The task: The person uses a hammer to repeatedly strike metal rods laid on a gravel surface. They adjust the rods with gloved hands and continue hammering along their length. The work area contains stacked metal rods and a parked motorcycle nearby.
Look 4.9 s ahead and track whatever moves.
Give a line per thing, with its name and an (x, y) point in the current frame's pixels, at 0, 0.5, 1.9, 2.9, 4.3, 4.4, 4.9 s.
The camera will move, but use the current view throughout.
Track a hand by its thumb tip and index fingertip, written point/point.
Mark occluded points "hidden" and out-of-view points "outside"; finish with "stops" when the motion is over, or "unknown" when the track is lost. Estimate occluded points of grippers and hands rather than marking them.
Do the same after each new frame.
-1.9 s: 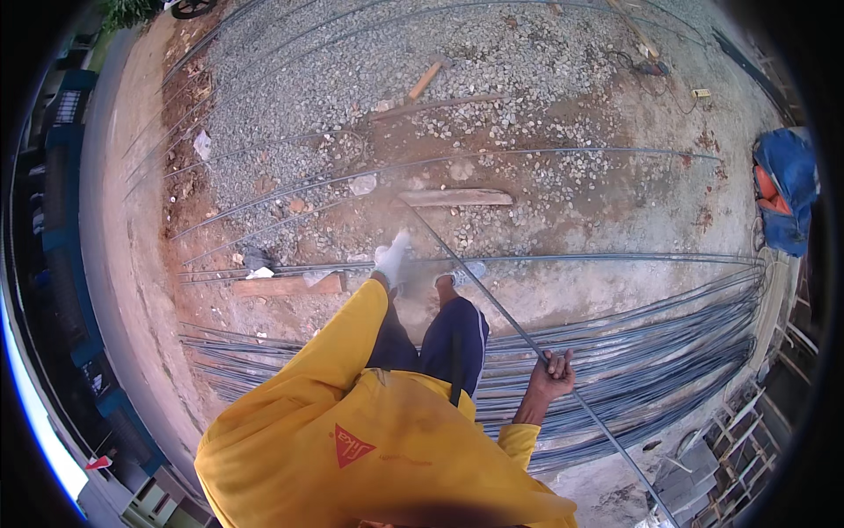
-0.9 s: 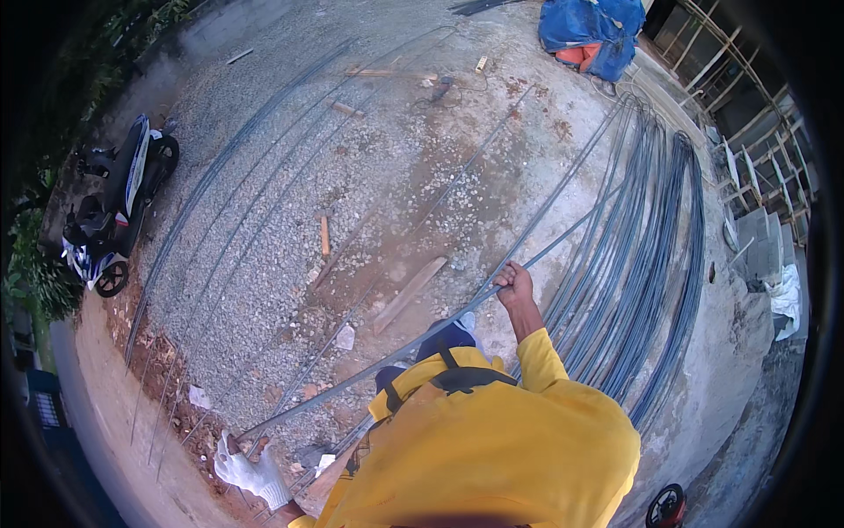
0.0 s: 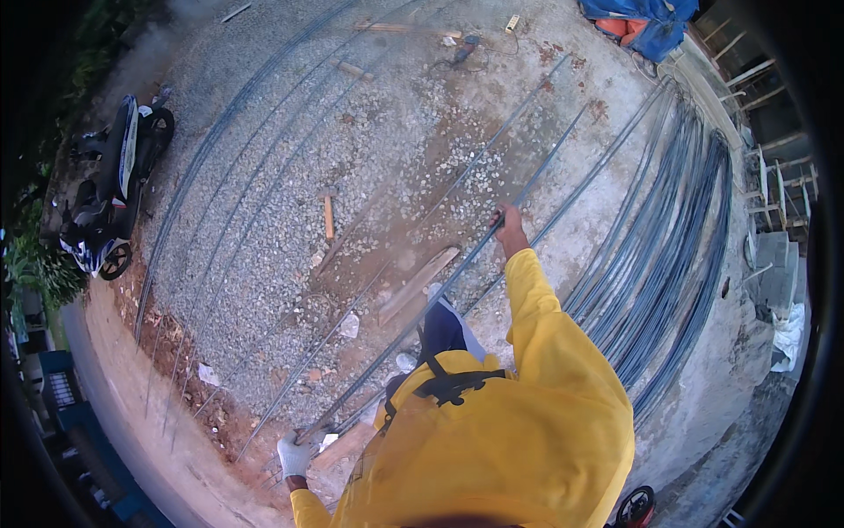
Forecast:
long steel rebar rod: (382, 356) (369, 320) (352, 394) (361, 383) (414, 345) (417, 356) (432, 364)
rusty pipe-handled rebar bending tool: (346, 234) (346, 234) (346, 234) (368, 227) (456, 399) (452, 400) (441, 418)
left hand: (305, 439)/(302, 433) (360, 337)/(352, 341) (369, 374)/(374, 379) (377, 355)/(382, 356) (389, 370)/(388, 374) (398, 376)/(397, 382) (412, 381)/(413, 388)
right hand: (501, 199)/(498, 205) (421, 263)/(422, 268) (343, 248)/(346, 240) (361, 218)/(363, 221) (460, 443)/(477, 427) (458, 448)/(478, 431) (457, 467)/(482, 445)

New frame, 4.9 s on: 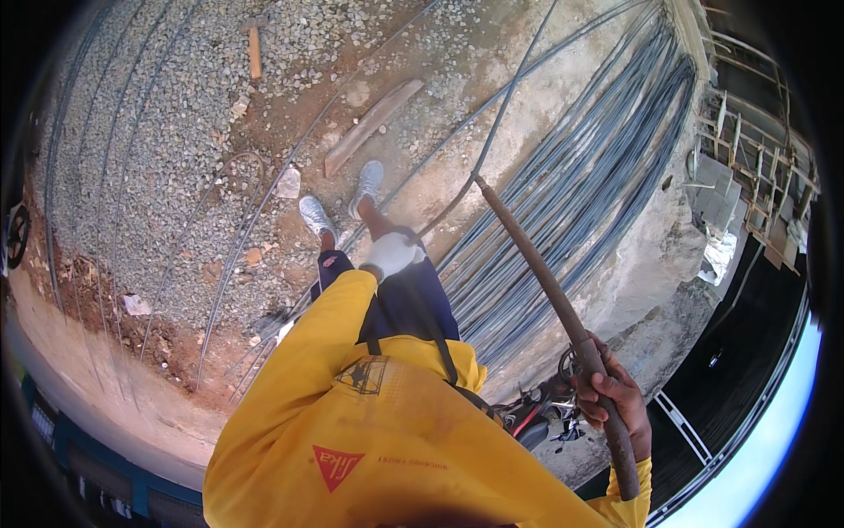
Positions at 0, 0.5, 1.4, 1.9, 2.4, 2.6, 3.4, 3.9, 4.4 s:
long steel rebar rod: (435, 222) (437, 221) (434, 216) (424, 200) (408, 178) (416, 186) (411, 176) (400, 167) (408, 181)
rusty pipe-handled rebar bending tool: (567, 314) (598, 309) (594, 266) (546, 228) (495, 199) (527, 201) (506, 203) (473, 189) (491, 205)
left hand: (413, 246)/(413, 255) (417, 249)/(417, 258) (421, 236)/(409, 242) (413, 215)/(399, 221) (395, 197)/(385, 198) (400, 202)/(393, 204) (398, 194)/(385, 197) (392, 180)/(380, 182) (395, 197)/(384, 195)
right hand: (600, 374)/(586, 334) (630, 358)/(612, 318) (627, 322)/(617, 303) (571, 285)/(569, 268) (514, 248)/(518, 237) (540, 238)/(540, 232) (519, 252)/(521, 241) (484, 220)/(487, 213) (506, 245)/(506, 236)

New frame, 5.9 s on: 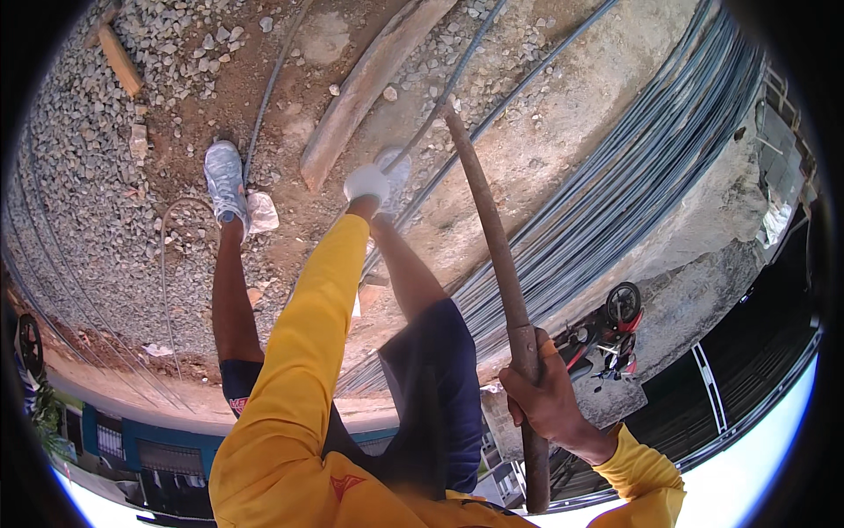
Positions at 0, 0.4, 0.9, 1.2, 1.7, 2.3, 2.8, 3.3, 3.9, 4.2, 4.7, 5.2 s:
long steel rebar rod: (409, 148) (429, 177) (445, 200) (432, 193) (431, 186) (417, 175) (405, 161) (406, 161) (402, 169) (415, 173) (405, 156) (397, 147)
rusty pipe-handled rebar bending tool: (512, 297) (555, 338) (586, 346) (556, 360) (521, 354) (478, 336) (448, 310) (450, 298) (528, 327) (560, 319) (498, 289) (466, 258)
left hand: (383, 180)/(379, 178) (393, 203)/(392, 199) (410, 217)/(408, 219) (399, 209)/(398, 214) (400, 213)/(396, 211) (392, 197)/(388, 197) (384, 184)/(378, 183) (382, 187)/(379, 187) (379, 200)/(371, 198) (385, 202)/(380, 200) (378, 186)/(373, 187) (372, 178)/(368, 179)
right hand: (511, 378)/(521, 351) (549, 444)/(559, 403) (587, 468)/(594, 420) (557, 478)/(566, 437) (514, 481)/(524, 443) (453, 470)/(471, 452) (419, 440)/(435, 424) (421, 425)/(435, 414) (529, 474)/(535, 441) (558, 475)/(565, 440) (486, 426)/(496, 405) (441, 386)/(454, 373)

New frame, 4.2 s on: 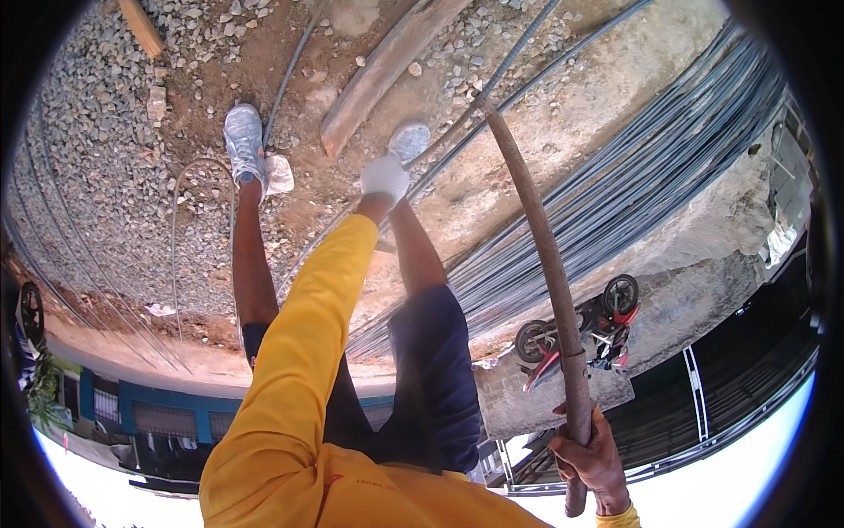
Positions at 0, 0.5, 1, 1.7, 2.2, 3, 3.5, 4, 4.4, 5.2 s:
long steel rebar rod: (433, 147) (422, 128) (415, 119) (434, 139) (434, 141) (432, 131) (412, 134) (409, 120) (409, 119) (403, 135)
rusty pipe-handled rebar bending tool: (561, 297) (506, 264) (477, 232) (532, 255) (564, 251) (522, 235) (554, 249) (516, 231) (498, 222) (520, 252)
left hand: (401, 172)/(396, 170) (395, 155)/(389, 156) (389, 147)/(384, 148) (400, 163)/(399, 165) (401, 165)/(399, 167) (400, 155)/(398, 158) (391, 160)/(378, 164) (379, 152)/(375, 154) (378, 148)/(375, 149) (377, 158)/(373, 161)
right hand: (548, 444)/(556, 412) (485, 391)/(496, 372) (445, 350)/(458, 339) (522, 390)/(528, 368) (564, 385)/(566, 359) (503, 357)/(513, 338) (549, 395)/(557, 367) (504, 360)/(514, 341) (479, 339)/(490, 327) (526, 383)/(532, 358)

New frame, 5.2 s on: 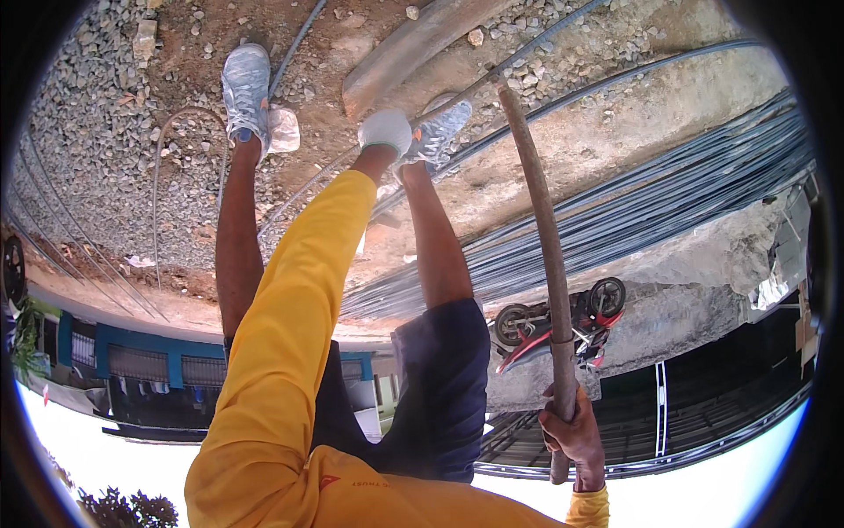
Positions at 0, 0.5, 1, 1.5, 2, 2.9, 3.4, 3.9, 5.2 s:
long steel rebar rod: (440, 108) (428, 110) (426, 109) (429, 109) (418, 99) (415, 103) (448, 142) (448, 142) (419, 143)
rusty pipe-handled rebar bending tool: (557, 277) (512, 287) (489, 289) (454, 286) (436, 283) (400, 283) (372, 297) (307, 289) (425, 340)
left hand: (403, 128)/(398, 130) (397, 131)/(391, 131) (397, 133)/(392, 132) (400, 131)/(392, 130) (394, 125)/(379, 123) (395, 126)/(376, 118) (408, 316)/(394, 320) (356, 277)/(338, 279) (384, 163)/(367, 141)
right hand: (538, 417)/(547, 392) (495, 431)/(505, 408) (465, 437)/(472, 415) (415, 424)/(427, 405) (401, 427)/(415, 410) (350, 414)/(367, 397) (318, 379)/(342, 357) (263, 352)/(283, 333) (388, 439)/(396, 406)

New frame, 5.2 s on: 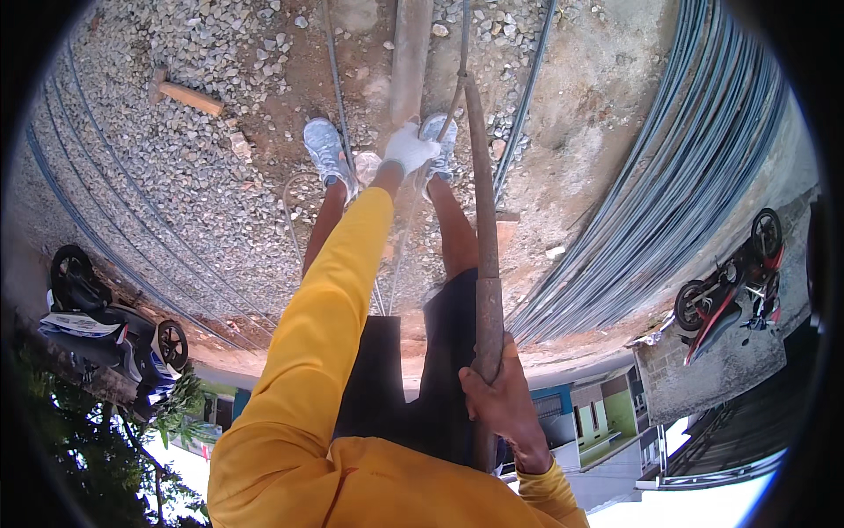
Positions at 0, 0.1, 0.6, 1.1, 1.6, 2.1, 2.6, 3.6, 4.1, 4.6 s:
long steel rebar rod: (448, 119) (449, 109) (416, 110) (411, 99) (398, 101) (383, 139) stops
rusty pipe-handled rebar bending tool: (488, 257) (487, 260) (520, 263) (479, 253) (451, 243) (429, 237) (434, 220) (424, 221) (445, 222) (413, 237)
left hand: (439, 148)/(425, 140) (463, 134)/(454, 130) (429, 120)/(426, 136) (422, 112)/(421, 127) (412, 117)/(410, 125) (461, 226)/(444, 237) (460, 204)/(448, 213) (450, 209)/(440, 224) (464, 195)/(458, 204) (440, 211)/(432, 216)
right hand: (463, 366)/(482, 340) (462, 390)/(482, 364) (533, 419)/(536, 378) (474, 388)/(490, 358) (438, 350)/(462, 329) (419, 320)/(437, 302) (430, 296)/(452, 267) (416, 307)/(430, 295) (440, 315)/(455, 301) (404, 338)/(419, 323)

